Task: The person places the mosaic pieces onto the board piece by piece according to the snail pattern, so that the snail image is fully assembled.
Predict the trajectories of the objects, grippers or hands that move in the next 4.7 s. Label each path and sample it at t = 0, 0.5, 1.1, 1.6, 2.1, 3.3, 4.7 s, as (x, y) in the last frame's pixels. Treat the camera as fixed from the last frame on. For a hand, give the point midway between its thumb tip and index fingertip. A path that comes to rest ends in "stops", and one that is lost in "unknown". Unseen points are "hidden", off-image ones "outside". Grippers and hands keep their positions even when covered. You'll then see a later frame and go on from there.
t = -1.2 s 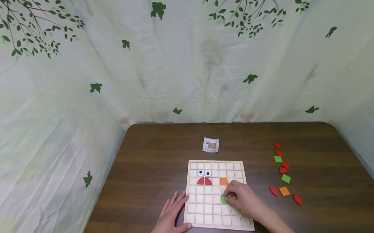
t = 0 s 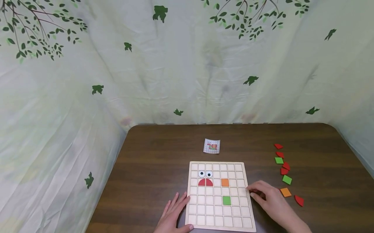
red quarter-circle tile: (275, 192) (275, 192) (274, 191) (269, 188) (246, 186) (217, 182) (218, 183)
right hand: (242, 193) (265, 191) (266, 192) (260, 189) (239, 186) (212, 181) (247, 190)

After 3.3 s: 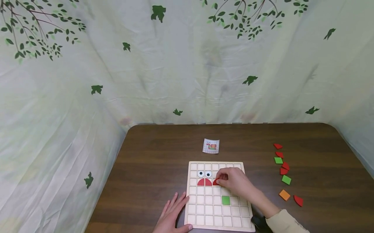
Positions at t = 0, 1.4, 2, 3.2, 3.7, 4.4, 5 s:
orange square tile: (285, 195) (285, 195) (284, 195) (264, 189) (240, 188) (226, 190) (225, 191)
right hand: (212, 181) (246, 190) (271, 195) (257, 189) (233, 188) (220, 189) (218, 190)

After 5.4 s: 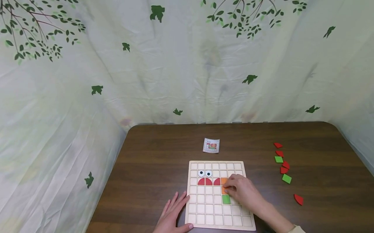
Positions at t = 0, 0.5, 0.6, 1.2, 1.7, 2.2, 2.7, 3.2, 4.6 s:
red quarter-circle tile: (286, 165) (286, 165) (286, 165) (286, 165) (286, 165) (286, 166) (281, 165) (280, 162) (238, 176)
right hand: (218, 189) (228, 187) (230, 186) (257, 179) (271, 171) (276, 167) (274, 167) (271, 163) (232, 177)

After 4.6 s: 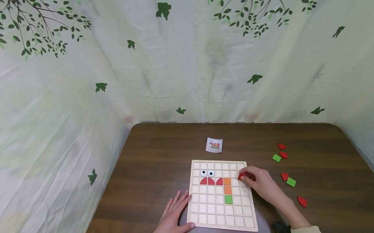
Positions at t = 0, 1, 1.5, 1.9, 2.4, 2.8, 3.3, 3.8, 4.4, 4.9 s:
red quarter-circle tile: (241, 176) (235, 182) stops
red quarter-circle tile: (285, 177) (285, 177) (285, 177) (285, 177) (281, 174) (276, 174) (260, 179) (245, 185) (236, 190) (235, 190)
right hand: (235, 177) (231, 182) (257, 180) (274, 175) (270, 175) (265, 175) (255, 180) (238, 184) (231, 189) (229, 190)

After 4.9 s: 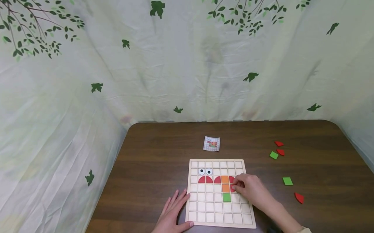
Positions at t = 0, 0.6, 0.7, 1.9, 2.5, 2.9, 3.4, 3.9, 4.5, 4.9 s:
green square tile: (288, 181) (288, 181) (288, 181) (282, 180) (261, 177) (240, 180) (217, 184) (209, 188) stops
right hand: (227, 188) (244, 185) (250, 185) (273, 181) (254, 177) (234, 180) (211, 185) (204, 186) (205, 187) (207, 187)

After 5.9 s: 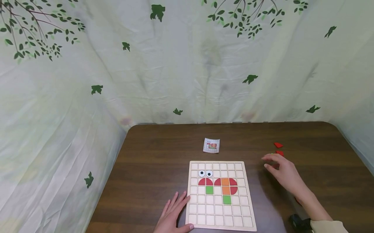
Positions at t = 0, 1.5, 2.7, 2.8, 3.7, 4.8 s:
green square tile: hidden (256, 166) (217, 194) (216, 196) (218, 199) (218, 199)
right hand: (257, 162) (249, 168) (210, 195) (210, 195) (211, 197) (254, 190)

